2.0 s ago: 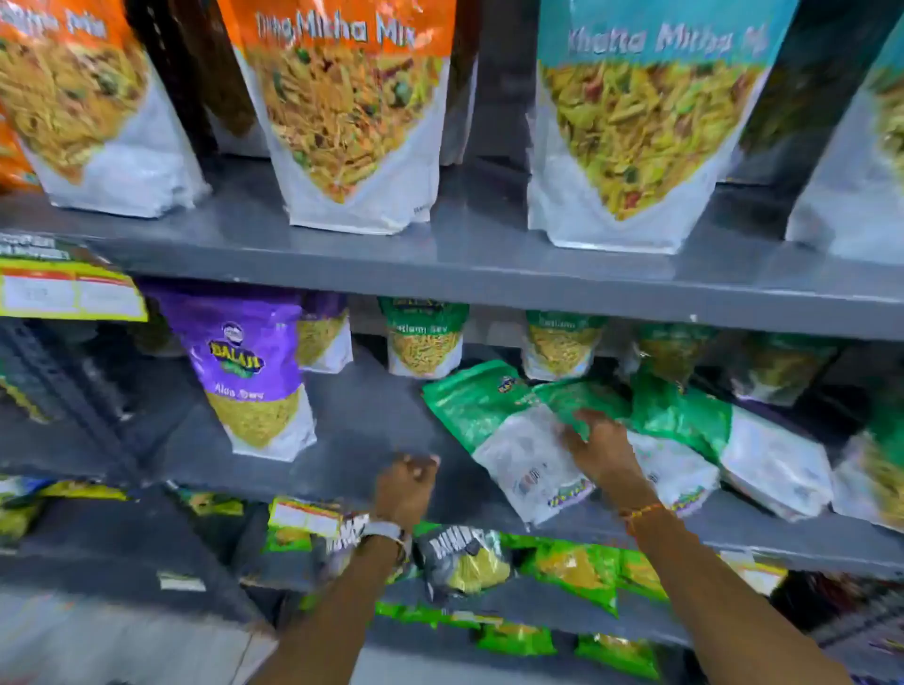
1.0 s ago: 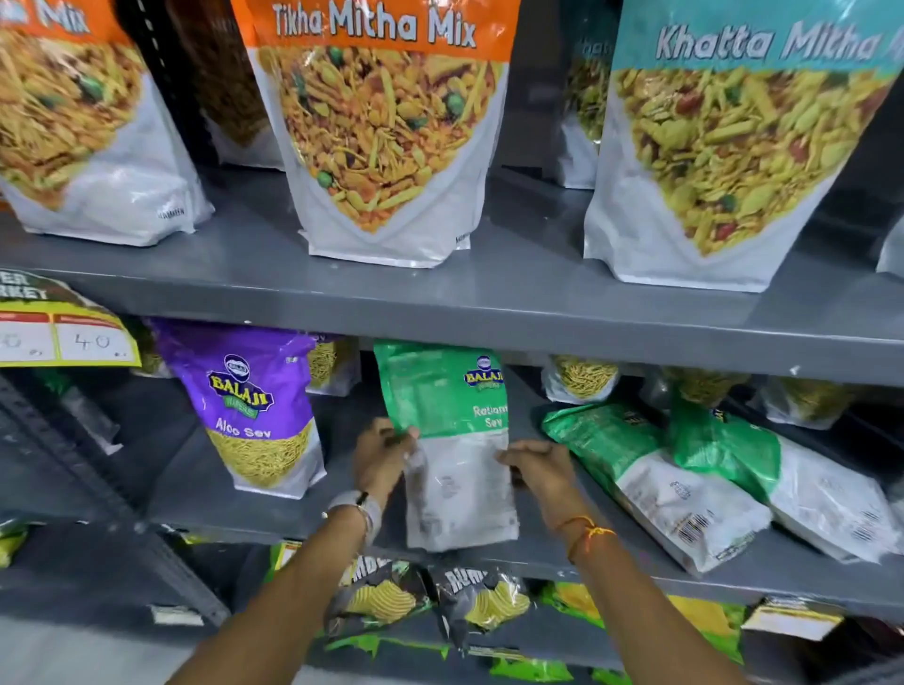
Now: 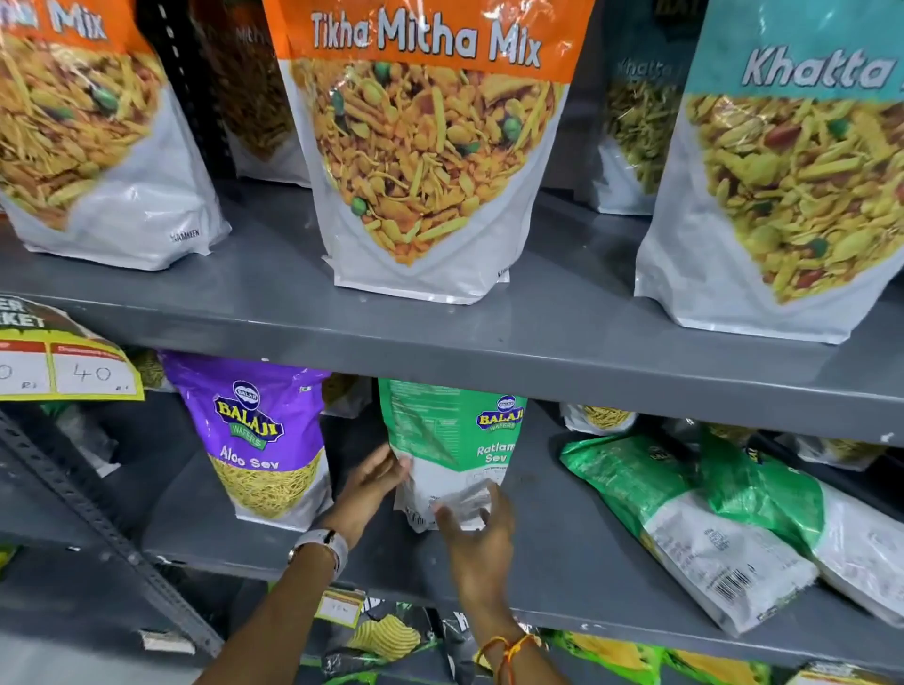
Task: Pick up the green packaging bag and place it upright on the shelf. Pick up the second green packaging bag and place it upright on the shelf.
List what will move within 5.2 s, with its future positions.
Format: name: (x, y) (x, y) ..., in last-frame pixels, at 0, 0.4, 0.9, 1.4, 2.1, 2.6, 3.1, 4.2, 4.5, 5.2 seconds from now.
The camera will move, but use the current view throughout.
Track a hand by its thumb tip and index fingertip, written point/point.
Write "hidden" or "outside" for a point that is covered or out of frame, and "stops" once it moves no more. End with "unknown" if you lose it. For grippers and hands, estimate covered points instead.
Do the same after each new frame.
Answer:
green Balaji Ratlami Sev bag: (452, 452) (447, 457) (455, 472) (447, 457) (436, 454) stops
green Balaji Ratlami Sev bag: (688, 527) (688, 527) (688, 527) (688, 527) (688, 527) (657, 525) (638, 529) (627, 480) (629, 478) (640, 490)
left hand: (408, 466)/(417, 442) (394, 479)/(416, 478) (418, 437)/(434, 452) (395, 446)/(399, 444) (395, 462)/(409, 455) (625, 525)/(624, 542) (627, 522)/(619, 531) (596, 462)/(597, 461) (618, 467)/(601, 477) (564, 432)/(567, 432)
right hand: (437, 508)/(481, 481) (410, 530)/(482, 469) (424, 521)/(482, 480) (467, 499)/(467, 476) (497, 489)/(484, 485) (686, 493)/(689, 491) (685, 500)/(684, 506) (678, 488)/(690, 452) (661, 510)/(686, 484) (650, 529)/(674, 484)

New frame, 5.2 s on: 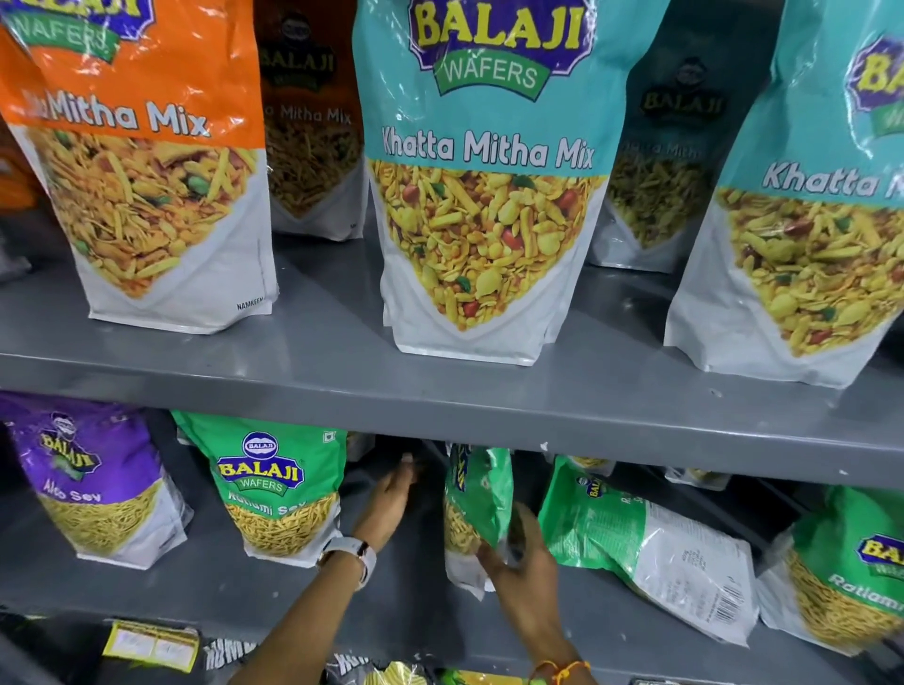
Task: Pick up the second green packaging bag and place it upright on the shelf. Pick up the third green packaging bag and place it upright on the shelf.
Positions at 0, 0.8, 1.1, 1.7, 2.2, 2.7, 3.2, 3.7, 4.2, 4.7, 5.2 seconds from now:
green Balaji Ratlami Sev bag: (650, 548) (650, 548) (633, 547) (619, 547) (628, 524) (630, 520) (626, 519) (635, 527) (645, 523) stops
left hand: (406, 457)/(420, 457) (419, 487)/(422, 498) (402, 528)/(408, 539) (644, 549)/(623, 549) (644, 524)/(605, 487) (586, 488)/(586, 499) (597, 514)/(569, 496) (591, 478)/(585, 476) (601, 506)/(602, 496) (596, 519)/(587, 507) (625, 560)/(609, 546)
right hand: (476, 549)/(505, 504) (522, 511)/(523, 491) (604, 501)/(601, 488) (685, 526)/(702, 549) (691, 528)/(682, 515) (621, 568)/(674, 533) (652, 556)/(664, 511) (672, 545)/(665, 516) (660, 561)/(672, 532) (661, 565)/(665, 526) (666, 587)/(669, 563)

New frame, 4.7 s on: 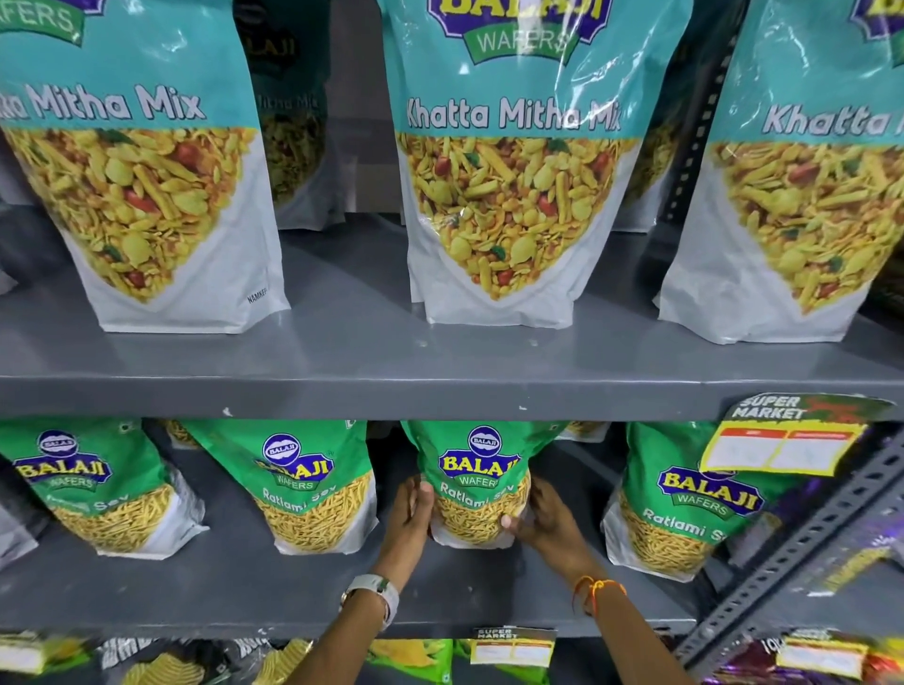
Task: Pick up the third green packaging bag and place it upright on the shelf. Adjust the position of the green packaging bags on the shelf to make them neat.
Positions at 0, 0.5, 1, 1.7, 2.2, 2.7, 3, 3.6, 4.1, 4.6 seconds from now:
green Balaji Ratlami Sev bag: (92, 484) (92, 484) (92, 484) (92, 484) (92, 484) (92, 484) (92, 484) (106, 470) (104, 479) (101, 481)
left hand: (433, 483)/(434, 473) (458, 519)/(453, 508) (419, 532)/(415, 505) (297, 521)/(281, 484) (285, 527)/(287, 495) (294, 538)/(291, 504) (159, 545)/(171, 539) (89, 514)/(81, 492) (59, 533)/(89, 512) (58, 540)/(87, 519)
right hand: (501, 520)/(513, 483) (511, 541)/(519, 518) (532, 523)/(551, 495) (326, 532)/(364, 491) (335, 538)/(365, 506) (337, 547)/(366, 515) (331, 585)/(350, 590) (129, 531)/(189, 482) (145, 548)/(174, 521) (139, 554)/(175, 521)

